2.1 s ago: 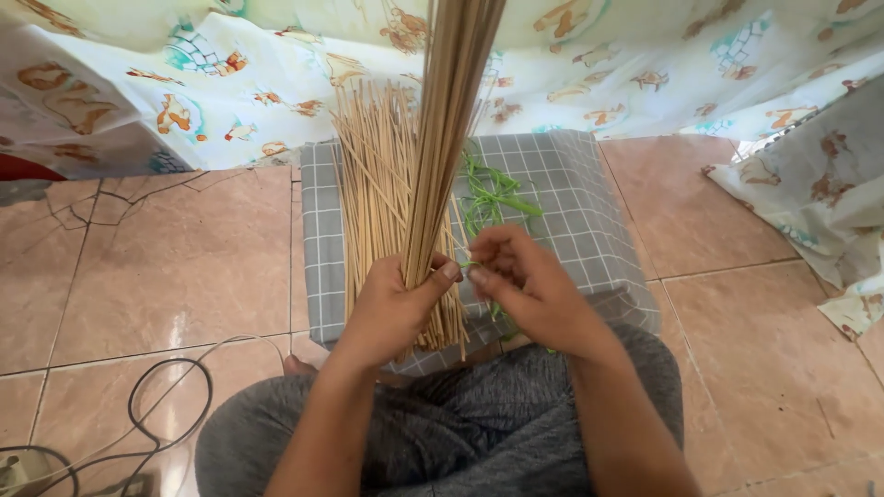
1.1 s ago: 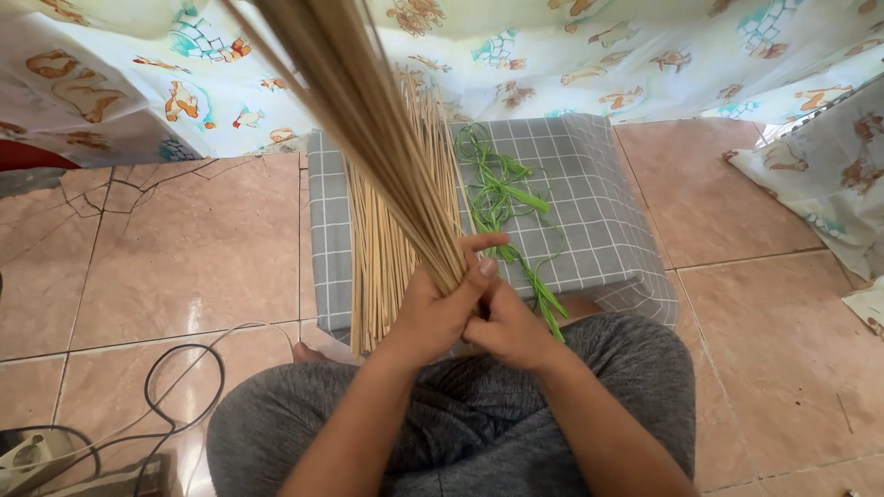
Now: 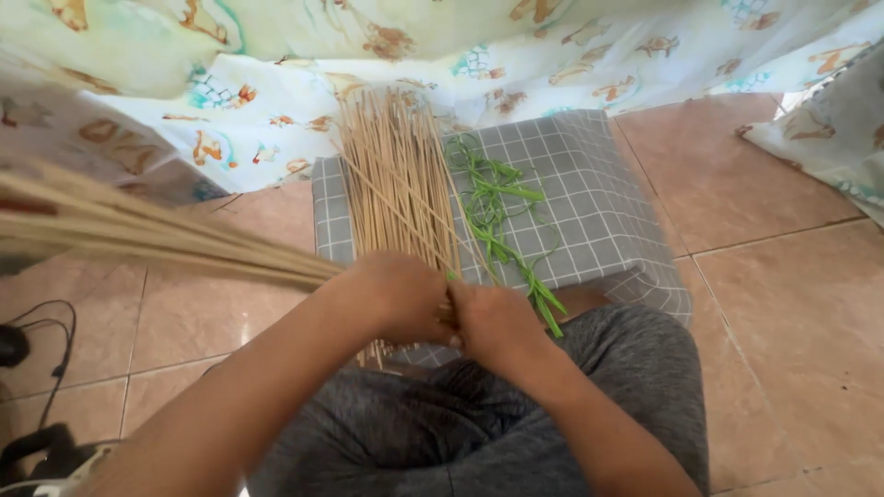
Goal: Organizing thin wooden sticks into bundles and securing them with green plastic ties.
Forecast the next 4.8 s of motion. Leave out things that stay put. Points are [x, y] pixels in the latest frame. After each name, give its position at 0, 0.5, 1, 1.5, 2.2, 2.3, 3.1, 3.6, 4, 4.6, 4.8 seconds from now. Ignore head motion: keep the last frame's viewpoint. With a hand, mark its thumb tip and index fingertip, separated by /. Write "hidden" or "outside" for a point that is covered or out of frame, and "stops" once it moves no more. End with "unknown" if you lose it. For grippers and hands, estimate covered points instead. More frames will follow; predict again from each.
bundle of thin wooden sticks: [193, 246] [111, 399] [459, 287] [453, 247] [181, 371] [187, 383] [186, 384] [125, 485] [199, 444] [203, 420] [188, 451]
green plastic tie: [453, 276] [512, 194] [431, 239] [409, 227] [434, 276] [455, 305] [434, 311] [435, 309] [494, 386] [471, 384] [494, 367]
left hand: [447, 348]/[412, 319] [412, 288]/[381, 309] [470, 301]/[441, 246] [455, 263]/[441, 255] [410, 302]/[405, 280] [430, 326]/[428, 304] [392, 326]/[386, 316] [421, 363]/[385, 350] [461, 403]/[434, 389] [427, 370]/[416, 365] [441, 393]/[430, 378]
right hand: [450, 341]/[461, 307] [532, 248]/[501, 221] [489, 258]/[472, 249] [465, 286]/[488, 233] [472, 281]/[456, 283] [453, 256]/[446, 253] [480, 360]/[486, 352] [466, 374]/[455, 380] [493, 335]/[484, 334] [484, 378]/[496, 357] [457, 324]/[446, 326]

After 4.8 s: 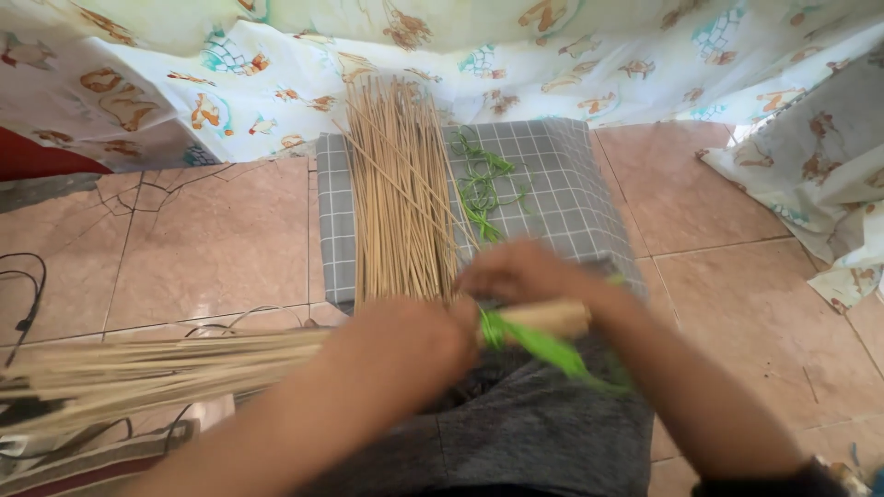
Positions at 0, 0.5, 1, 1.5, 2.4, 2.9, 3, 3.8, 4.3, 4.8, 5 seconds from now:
bundle of thin wooden sticks: [235, 362] [236, 349] [234, 353] [236, 355] [220, 391] [242, 412] [258, 408] [425, 382] [424, 374] [425, 377] [425, 382]
green plastic tie: [497, 329] [495, 351] [488, 353] [501, 370] [472, 301] [471, 318] [479, 322] [480, 287] [482, 274] [472, 285] [474, 293]
left hand: [453, 342]/[443, 329] [455, 347]/[436, 337] [454, 345]/[432, 339] [466, 358]/[449, 358] [428, 326]/[421, 322] [467, 342]/[440, 317] [471, 334]/[466, 319] [476, 279]/[481, 272] [482, 288]/[480, 283] [485, 289]/[481, 282] [483, 285]/[483, 275]
right hand: [470, 288]/[458, 291] [531, 271]/[524, 264] [534, 336]/[539, 322] [538, 321]/[538, 311] [470, 351]/[453, 350] [507, 355]/[504, 353] [514, 348]/[506, 352] [510, 265]/[499, 279] [486, 285]/[487, 271] [476, 293]/[473, 283] [489, 271]/[483, 288]

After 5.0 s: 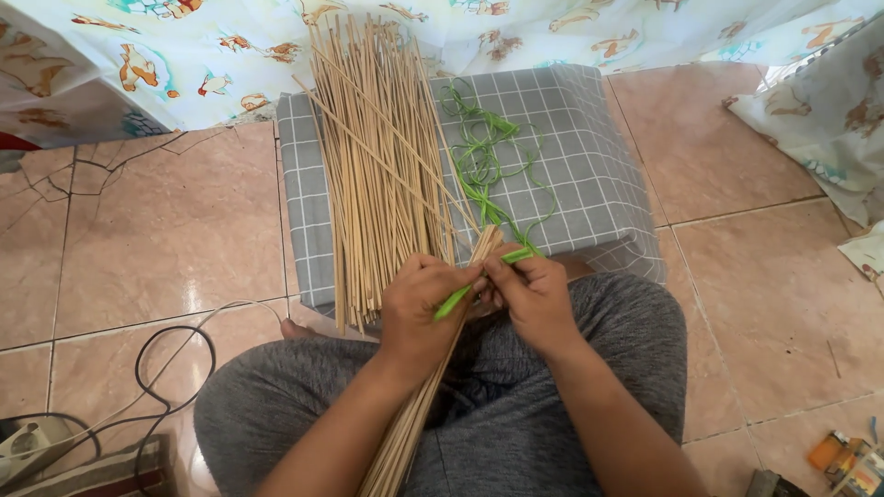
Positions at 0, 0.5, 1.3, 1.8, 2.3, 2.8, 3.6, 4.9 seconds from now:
bundle of thin wooden sticks: [417, 400] [418, 401] [409, 397] [408, 382] [436, 365] [640, 145] [566, 104] [562, 122]
green plastic tie: [470, 286] [474, 286] [462, 285] [451, 287] [496, 265] [692, 274] [568, 203] [586, 204]
left hand: [481, 277]/[481, 266] [478, 282]/[470, 288] [462, 267]/[458, 274] [405, 251]/[419, 261] [409, 257]/[406, 225] [262, 271]/[256, 262] [345, 185]/[320, 169] [351, 211]/[331, 215]
right hand: [487, 257]/[481, 276] [493, 259]/[502, 215] [476, 291]/[484, 316] [480, 309]/[486, 334] [476, 274]/[475, 265] [709, 260]/[726, 260] [575, 188]/[595, 168] [424, 252]/[423, 224]

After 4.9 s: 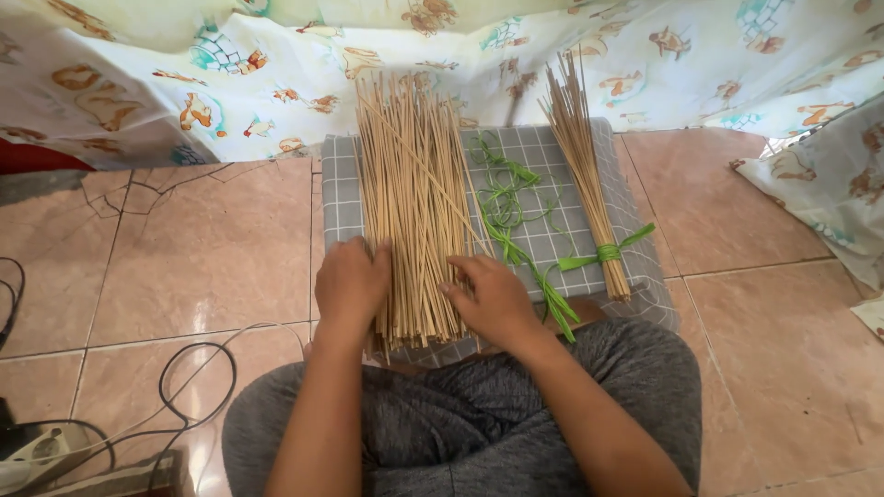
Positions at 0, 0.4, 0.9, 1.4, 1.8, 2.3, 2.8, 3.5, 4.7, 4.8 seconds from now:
bundle of thin wooden sticks: hidden hidden hidden hidden hidden [367, 191] [372, 198] [363, 214] [366, 195] [368, 194]
left hand: [383, 246]/[362, 249] [396, 248]/[357, 247] [382, 263]/[355, 235] [378, 262]/[352, 230] [377, 259]/[354, 219] [370, 255]/[344, 212] [369, 252]/[348, 217] [384, 251]/[360, 237] [406, 239]/[399, 239] [407, 240]/[401, 240]
right hand: [447, 289]/[447, 262] [453, 283]/[453, 263] [458, 278]/[460, 259] [456, 280]/[458, 263] [454, 283]/[457, 264] [459, 285]/[458, 266] [459, 289]/[457, 268] [458, 287]/[458, 267] [461, 267]/[442, 250] [444, 290]/[438, 255]

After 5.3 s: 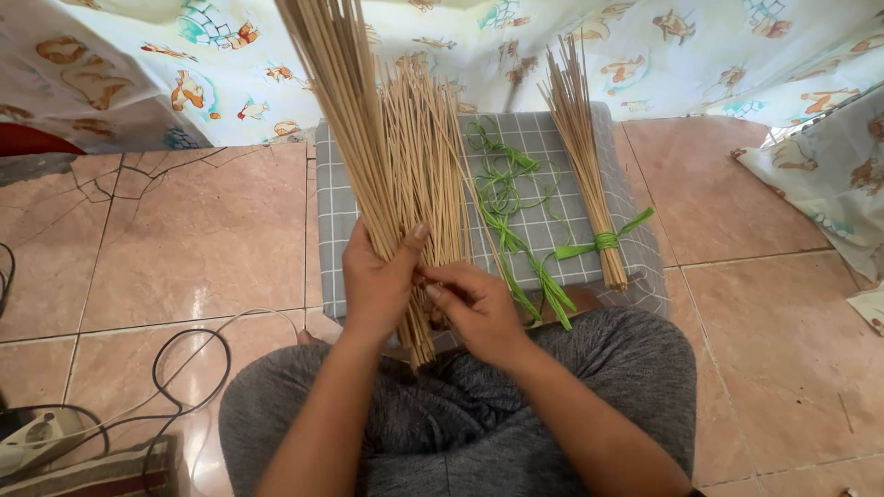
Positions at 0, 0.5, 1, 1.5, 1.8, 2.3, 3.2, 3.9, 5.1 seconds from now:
bundle of thin wooden sticks: [366, 166] [248, 116] [292, 105] [295, 109] [305, 107] [315, 114] [522, 141] [556, 126] [591, 163]
left hand: [419, 219]/[402, 224] [332, 180]/[307, 196] [340, 200]/[335, 228] [343, 197]/[334, 224] [351, 194]/[340, 225] [350, 195]/[344, 222] [479, 312]/[475, 302] [499, 305]/[500, 295] [411, 254]/[383, 253]
right hand: [429, 289]/[421, 273] [455, 277]/[448, 265] [452, 283]/[446, 268] [449, 282]/[444, 269] [450, 284]/[444, 273] [448, 284]/[444, 273] [413, 245]/[467, 109] [457, 205]/[470, 164] [511, 269]/[509, 242]

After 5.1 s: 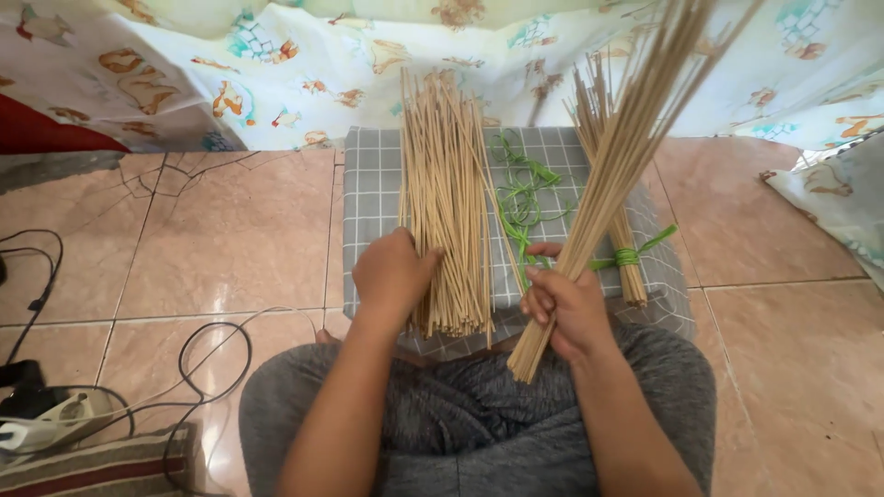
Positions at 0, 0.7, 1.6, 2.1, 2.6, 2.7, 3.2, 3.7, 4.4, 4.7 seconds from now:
bundle of thin wooden sticks: [615, 173] [599, 173] [620, 162] [650, 162] [617, 148] [639, 149] [662, 155] [729, 164] [712, 185] [710, 178]
small bunch of thin wooden sticks: [412, 214] [412, 207] [441, 152] [530, 147] hidden hidden hidden hidden hidden hidden
left hand: [435, 255]/[408, 253] [409, 250]/[418, 240] [458, 256]/[490, 260] [515, 262]/[532, 246] [507, 294]/[467, 231] [522, 319]/[522, 228] [564, 289]/[550, 214] [573, 315]/[551, 230] [421, 221]/[485, 214] [442, 227]/[502, 222]
right hand: [531, 273]/[530, 247] [521, 275]/[522, 252] [516, 249]/[508, 244] [533, 243]/[512, 241] [509, 234]/[497, 272] [520, 238]/[509, 265] [528, 221]/[546, 199] [588, 181]/[610, 171] [566, 196]/[585, 191] [549, 203]/[572, 193]

